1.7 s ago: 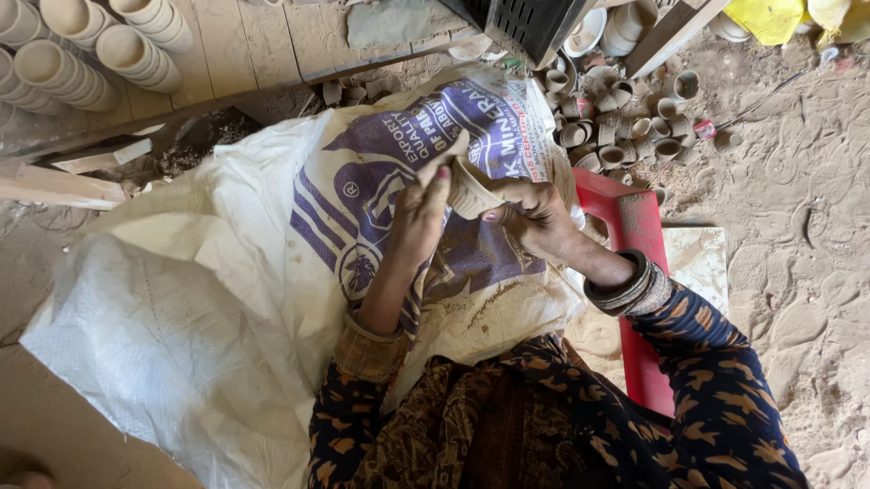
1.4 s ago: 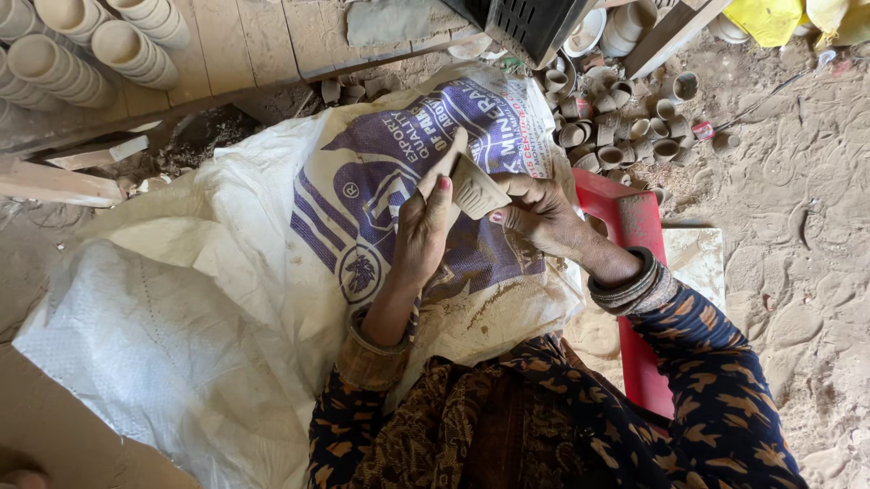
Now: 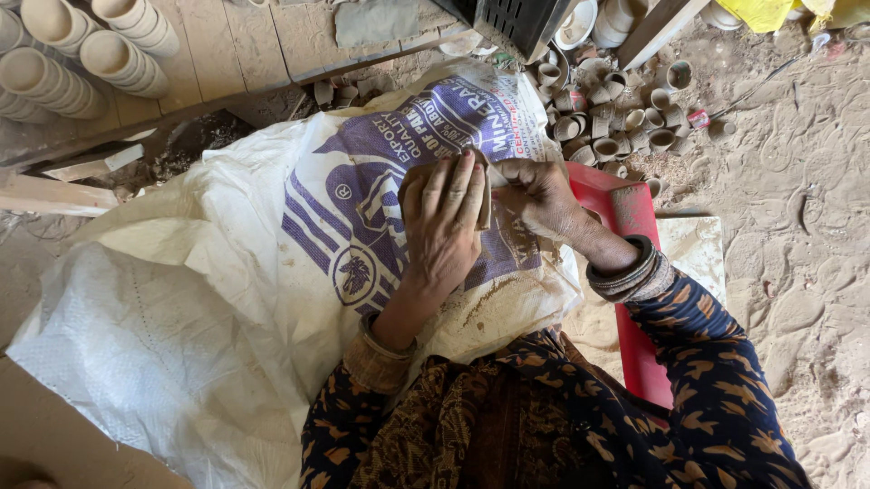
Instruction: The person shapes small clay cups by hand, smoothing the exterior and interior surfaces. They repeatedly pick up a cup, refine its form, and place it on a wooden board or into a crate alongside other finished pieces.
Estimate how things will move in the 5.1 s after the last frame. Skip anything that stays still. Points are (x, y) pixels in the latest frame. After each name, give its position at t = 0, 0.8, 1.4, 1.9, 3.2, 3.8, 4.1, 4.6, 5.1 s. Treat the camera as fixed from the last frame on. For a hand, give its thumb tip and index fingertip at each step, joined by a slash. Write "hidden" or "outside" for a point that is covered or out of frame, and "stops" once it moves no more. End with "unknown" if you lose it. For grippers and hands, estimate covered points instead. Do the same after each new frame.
small ribbed clay cup: (495, 182) (479, 168) (483, 177) (486, 184) (463, 219) (468, 219) (491, 202) (482, 209) (489, 202)
flat beige sanding sponge: (483, 194) (426, 166) (501, 202) (471, 190) (472, 173) (476, 174) (461, 184) (452, 178) (473, 199)
left hand: (476, 201)/(479, 167) (428, 192)/(435, 163) (495, 198)/(491, 161) (479, 175)/(474, 150) (443, 171)/(484, 159) (438, 176)/(489, 171) (471, 186)/(472, 141) (454, 197)/(453, 152) (470, 195)/(452, 162)
right hand: (494, 195)/(483, 180) (495, 194)/(486, 183) (487, 196)/(479, 180) (496, 205)/(498, 201) (481, 241)/(465, 233) (484, 246)/(471, 233) (491, 220)/(473, 211) (478, 230)/(468, 216) (492, 211)/(479, 202)

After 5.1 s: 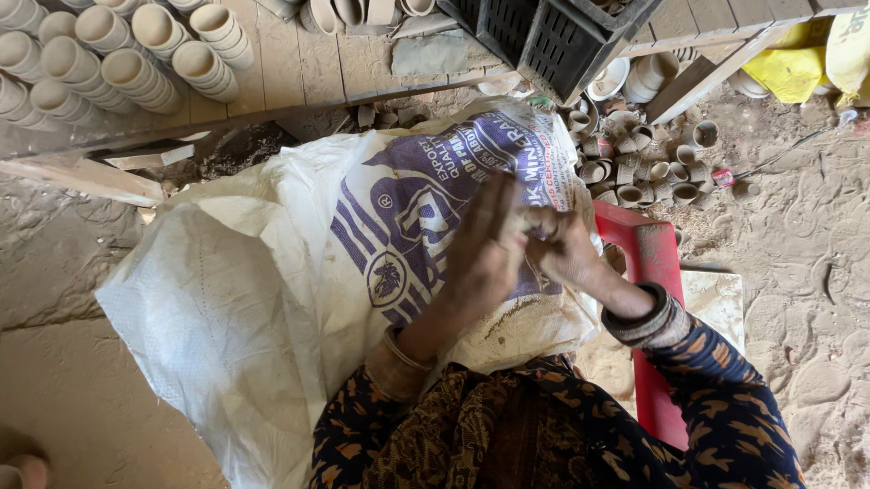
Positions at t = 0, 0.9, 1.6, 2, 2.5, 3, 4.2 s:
small ribbed clay cup: (518, 225) (502, 232) (509, 241) (503, 255) (496, 238) (501, 243) (496, 233)
flat beige sanding sponge: (508, 217) (503, 194) (489, 209) (502, 209) (503, 195) (498, 196) (476, 182)
left hand: (506, 213)/(493, 182) (482, 203)/(529, 202) (493, 222)/(502, 190) (475, 201)/(514, 208) (472, 217)/(517, 230) (461, 202)/(507, 209) (457, 203)/(479, 174)
right hand: (520, 234)/(509, 224) (518, 267)/(508, 249) (508, 255)/(498, 230) (514, 268)/(499, 259) (504, 280)/(493, 258) (501, 273)/(493, 258) (508, 243)/(493, 241)

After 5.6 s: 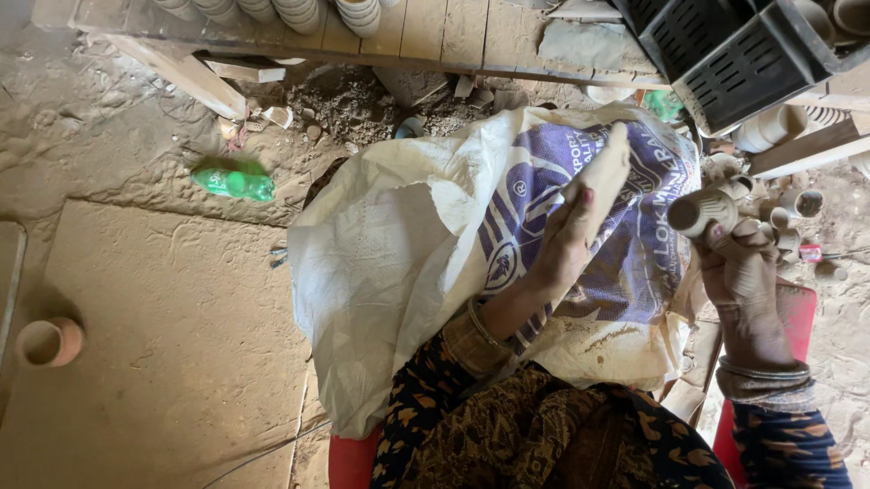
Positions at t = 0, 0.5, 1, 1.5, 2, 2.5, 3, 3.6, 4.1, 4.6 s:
small ribbed clay cup: (701, 215) (653, 234) (676, 204) (616, 231) (604, 232) (601, 252) (593, 236) (601, 233) (627, 206) (663, 182)
flat beige sanding sponge: (602, 177) (629, 198) (634, 185) (600, 174) (607, 177) (609, 194) (605, 181) (629, 181) (614, 195) (609, 212)
left hand: (585, 191)/(605, 156) (625, 213)/(642, 187) (641, 207)/(658, 162) (617, 187)/(644, 151) (600, 192)/(625, 156) (581, 182)/(619, 185) (560, 193)/(600, 203) (586, 185)/(643, 204) (607, 209)/(619, 170) (579, 192)/(601, 172)
right hand: (718, 225)/(723, 219) (662, 265)/(668, 244) (657, 234)/(669, 217) (620, 247)/(625, 227) (608, 271)/(603, 253) (598, 273)/(598, 258) (578, 270)/(583, 251) (594, 262)/(592, 252) (624, 234)/(618, 225) (693, 205)/(678, 196)

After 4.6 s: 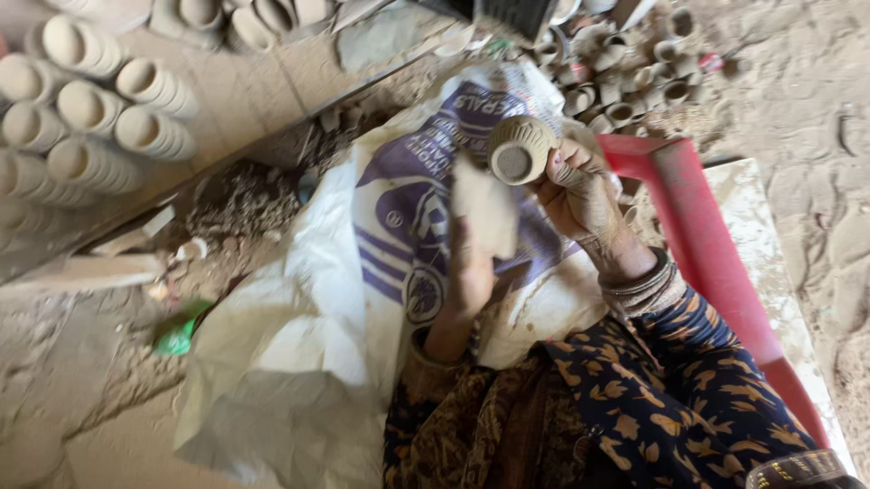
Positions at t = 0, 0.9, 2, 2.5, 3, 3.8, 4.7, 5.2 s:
small ribbed clay cup: (519, 149) (542, 175) (509, 200) (496, 223) (501, 187) (495, 220) (510, 183) (502, 207)
flat beige sanding sponge: (484, 211) (462, 214) (479, 202) (468, 221) (481, 214) (447, 202) (484, 224) (463, 194)
left hand: (444, 214)/(459, 175) (467, 253)/(452, 190) (467, 232)/(485, 183) (454, 227)/(503, 220) (458, 223)/(480, 185) (448, 226)/(451, 180) (482, 239)/(459, 182) (448, 225)/(472, 182)
right hand: (557, 156)/(540, 155) (564, 156)/(537, 147) (540, 188)/(542, 218) (498, 215)/(516, 235) (489, 220)/(484, 213) (497, 242)/(493, 233) (514, 219)/(508, 202) (509, 222)/(493, 219)

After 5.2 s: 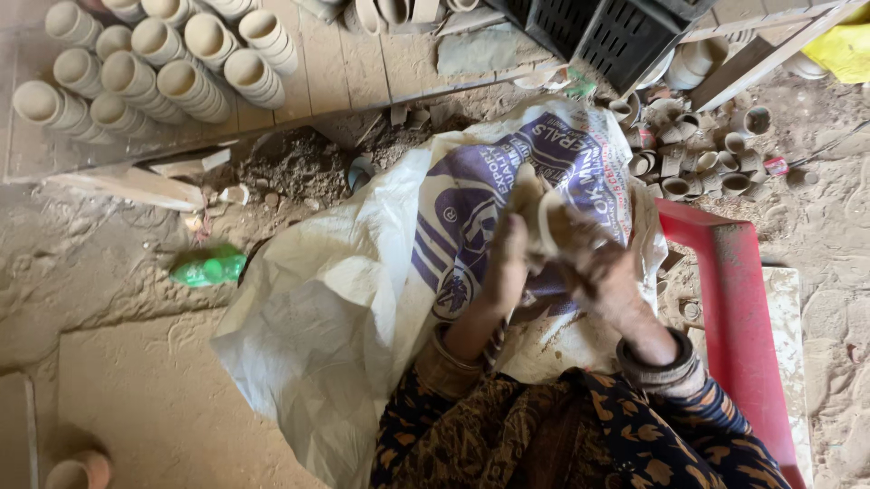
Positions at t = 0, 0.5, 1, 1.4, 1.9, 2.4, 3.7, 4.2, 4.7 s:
small ribbed clay cup: (559, 223) (574, 219) (536, 247) (567, 207) (545, 221) (548, 217) (600, 154) (529, 61) (422, 32)
flat beige sanding sponge: (527, 201) (551, 223) (526, 203) (539, 220) (523, 191) (495, 198) hidden (322, 50) hidden
left hand: (508, 224)/(535, 194) (520, 228)/(515, 187) (495, 214)/(536, 212) (522, 234)/(522, 180) (493, 219)/(529, 188) (459, 204)/(487, 180) unknown
right hand: (562, 238)/(548, 232) (559, 246)/(557, 229) (539, 268)/(539, 253) (558, 237)/(558, 228) (537, 247)/(537, 242) (584, 228)/(571, 207) (637, 144)/(589, 130) (554, 31)/(508, 50) (432, 23)/(425, 26)

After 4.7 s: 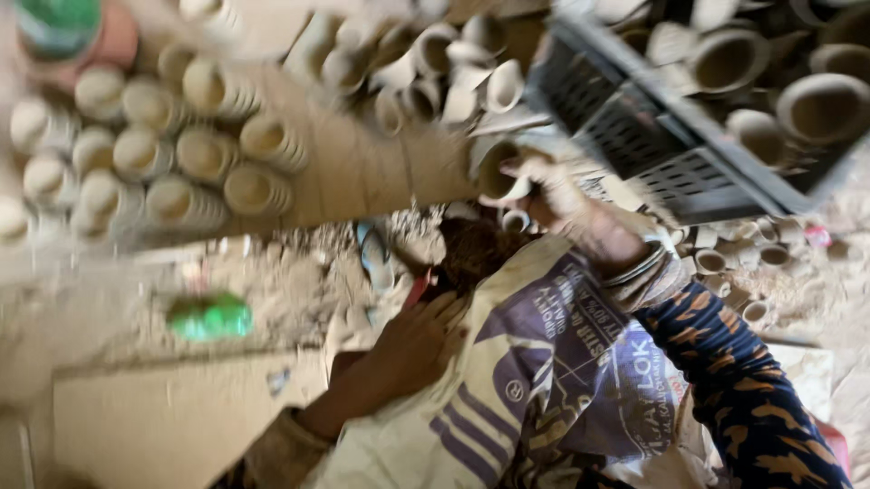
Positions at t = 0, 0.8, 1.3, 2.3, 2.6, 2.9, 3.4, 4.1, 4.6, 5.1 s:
small ribbed clay cup: (500, 170) (330, 182) stops
flat beige sanding sponge: hidden hidden hidden (448, 254) (419, 216) (483, 198) (389, 217) (379, 205) (399, 212) (461, 210)
small ribbed clay cup: hidden hidden hidden (512, 146) (542, 174) (565, 184) (435, 181) (430, 173) stops
small ribbed clay cup: hidden hidden hidden hidden hidden hidden hidden (467, 114) (524, 146) (590, 205)
left hand: (460, 329)/(463, 297) (464, 336)/(464, 304) (468, 336)/(467, 304) (435, 288)/(447, 259) (411, 218)/(416, 202) (469, 195)/(483, 170) (377, 223)/(393, 205) (369, 218)/(384, 201) (386, 215)/(404, 196) (465, 205)/(473, 177)
right hand: (513, 159)/(495, 145) (345, 179)/(343, 171) (434, 158)/(427, 146) (545, 139)/(517, 137) (586, 147)/(555, 144) (610, 162)/(583, 164) (449, 200)/(445, 190) (492, 143)/(479, 120) (549, 167)/(543, 154) (622, 197)/(581, 182)

